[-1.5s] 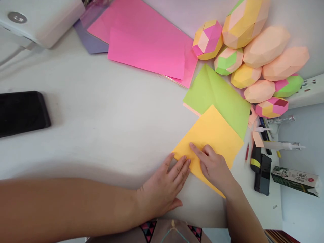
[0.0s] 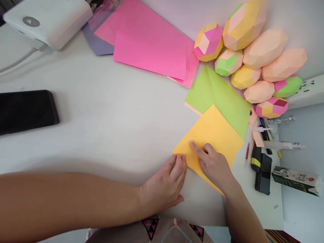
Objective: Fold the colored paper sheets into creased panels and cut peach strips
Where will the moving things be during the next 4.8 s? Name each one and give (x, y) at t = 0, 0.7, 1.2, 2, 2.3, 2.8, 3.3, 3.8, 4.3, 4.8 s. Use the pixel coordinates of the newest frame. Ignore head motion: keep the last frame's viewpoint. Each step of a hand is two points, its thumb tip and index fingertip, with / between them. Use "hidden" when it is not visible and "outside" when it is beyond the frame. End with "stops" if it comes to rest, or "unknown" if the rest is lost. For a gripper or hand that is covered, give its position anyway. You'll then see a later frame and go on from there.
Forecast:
yellow creased paper sheet: (211, 144) (210, 143) (210, 145) (202, 153) (203, 154) (201, 153) (202, 149) (207, 153) stops
left hand: (184, 197)/(187, 164) (184, 196)/(184, 162) (185, 192)/(185, 167) (177, 179)/(175, 184) (183, 178)/(189, 175) (190, 184)/(189, 183) (189, 193)/(204, 183) (192, 195)/(210, 184) (192, 193)/(209, 184) (194, 192)/(211, 184)
right hand: (202, 154)/(191, 142) (202, 154)/(191, 143) (203, 155)/(190, 143) (225, 189)/(230, 181) (225, 191)/(226, 182) (225, 190)/(222, 180) (223, 190)/(229, 180) (221, 192)/(239, 186) (225, 192)/(225, 182) (225, 192)/(224, 182)

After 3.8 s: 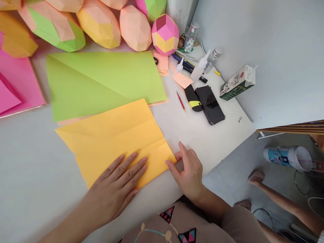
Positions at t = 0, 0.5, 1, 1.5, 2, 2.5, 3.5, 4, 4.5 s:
right hand: (169, 160)/(178, 141) (173, 156)/(171, 146) (174, 156)/(171, 147) (174, 155)/(172, 147) (172, 156)/(174, 144) (167, 159)/(179, 140) (174, 154)/(170, 148) (173, 154)/(171, 147) (165, 158)/(178, 140)

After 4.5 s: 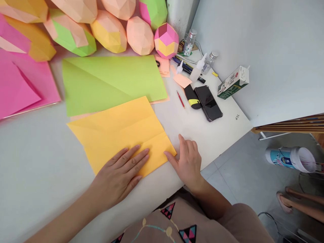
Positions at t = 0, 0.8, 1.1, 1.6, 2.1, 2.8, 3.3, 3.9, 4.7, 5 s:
left hand: (143, 176)/(152, 155) (143, 177)/(152, 156) (143, 175)/(151, 156) (143, 175)/(150, 157) (125, 186)/(135, 165) (120, 186)/(128, 161) (105, 182)/(122, 158) (105, 182)/(122, 157) (99, 182)/(122, 156) (92, 186)/(121, 156)
right hand: (166, 150)/(178, 134) (165, 155)/(174, 139) (148, 165)/(164, 140) (180, 156)/(178, 147) (153, 165)/(157, 155) (175, 156)/(173, 149) (127, 183)/(117, 180) (150, 169)/(139, 171) (179, 168)/(169, 169) (120, 192)/(113, 186)

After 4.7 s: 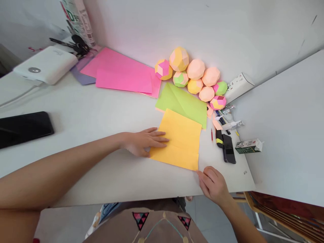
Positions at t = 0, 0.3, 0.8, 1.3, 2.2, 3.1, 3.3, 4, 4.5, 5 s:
yellow creased paper sheet: (177, 140) (177, 139) (177, 137) (176, 137) (178, 139) (148, 132) stops
left hand: (148, 152)/(168, 146) (146, 153)/(168, 146) (147, 154)/(168, 146) (146, 154)/(168, 146) (150, 158)/(169, 146) (174, 143)/(178, 144) (173, 145)/(174, 149) (171, 144)/(173, 149) (172, 146)/(176, 147) (170, 145)/(173, 147)
right hand: (200, 176)/(194, 173) (159, 167)/(154, 161) (157, 162)/(152, 159) (168, 164)/(161, 161) (203, 169)/(199, 166) (177, 140)/(181, 142) (177, 141)/(180, 145) (172, 152)/(171, 144) (174, 161)/(167, 146) (175, 164)/(168, 147)

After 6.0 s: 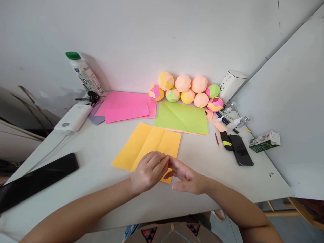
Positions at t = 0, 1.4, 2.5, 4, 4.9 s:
left hand: (165, 162)/(170, 161) (165, 165)/(170, 163) (164, 164)/(170, 163) (162, 164)/(165, 167) (162, 165)/(166, 167)
right hand: (173, 189)/(162, 156) (175, 169)/(165, 165) (176, 170)/(168, 165) (175, 182)/(165, 165) (174, 178)/(165, 164)

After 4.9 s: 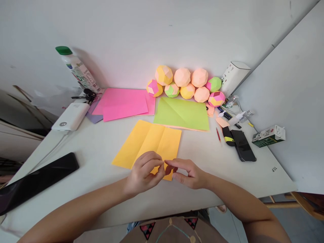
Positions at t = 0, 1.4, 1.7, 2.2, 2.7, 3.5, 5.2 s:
yellow creased paper sheet: (148, 148) (143, 150) (143, 150) (143, 150) (142, 154) (160, 167) (72, 104)
left hand: (162, 164)/(166, 166) (168, 163)/(169, 153) (162, 155)/(162, 155) (153, 168)/(159, 156) (159, 161)/(160, 149) (166, 184)/(176, 170) (68, 116)/(4, 97)
right hand: (175, 177)/(164, 162) (194, 155)/(195, 162) (176, 166)/(172, 160) (173, 164)/(171, 160) (209, 134)/(208, 131) (208, 136)/(202, 131) (193, 142)/(188, 137)

